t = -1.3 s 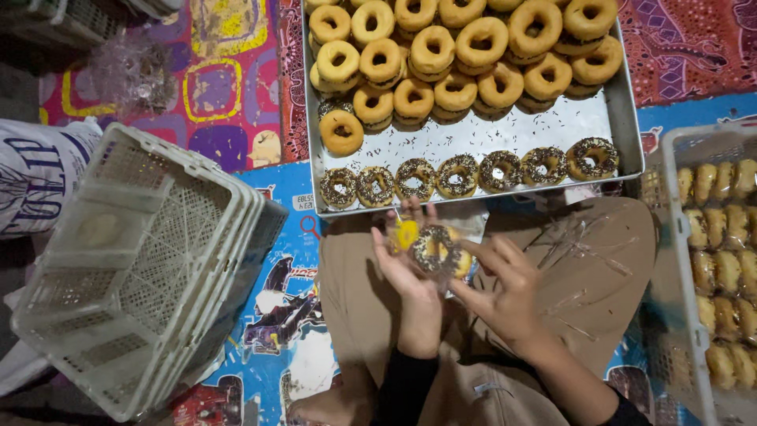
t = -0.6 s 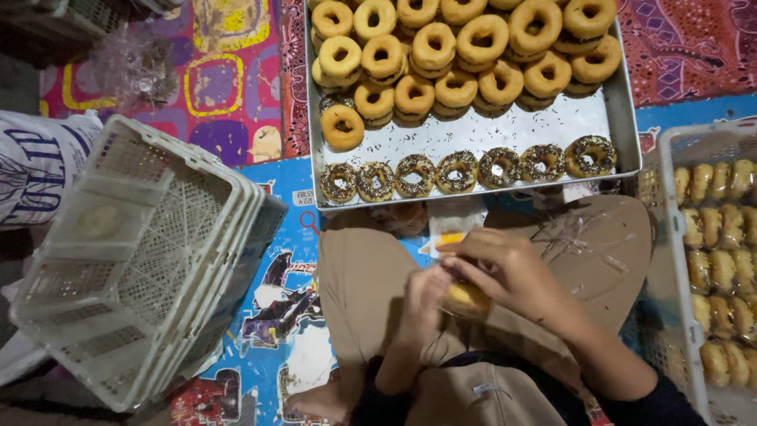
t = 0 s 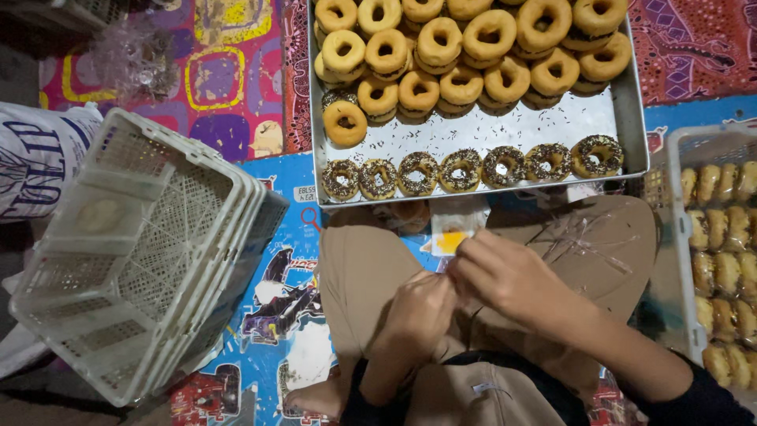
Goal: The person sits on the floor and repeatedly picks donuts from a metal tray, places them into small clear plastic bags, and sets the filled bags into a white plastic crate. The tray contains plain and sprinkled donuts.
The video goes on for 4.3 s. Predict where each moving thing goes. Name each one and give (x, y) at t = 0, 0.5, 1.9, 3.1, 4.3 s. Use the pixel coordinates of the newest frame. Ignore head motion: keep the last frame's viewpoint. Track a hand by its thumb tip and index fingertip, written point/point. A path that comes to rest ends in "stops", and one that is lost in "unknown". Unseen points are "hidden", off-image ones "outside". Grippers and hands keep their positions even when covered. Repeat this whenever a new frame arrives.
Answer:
sprinkled donut in clear plastic bag: (454, 290) (436, 286) (404, 288) (413, 229) hidden
left hand: (447, 293)/(447, 284) (419, 275)/(424, 241) (377, 260)/(380, 259) (413, 219)/(408, 216) (443, 235)/(452, 224)
right hand: (482, 277)/(475, 260) (448, 290)/(449, 269) (425, 249)/(424, 252) (416, 220)/(426, 219) (747, 316)/outside

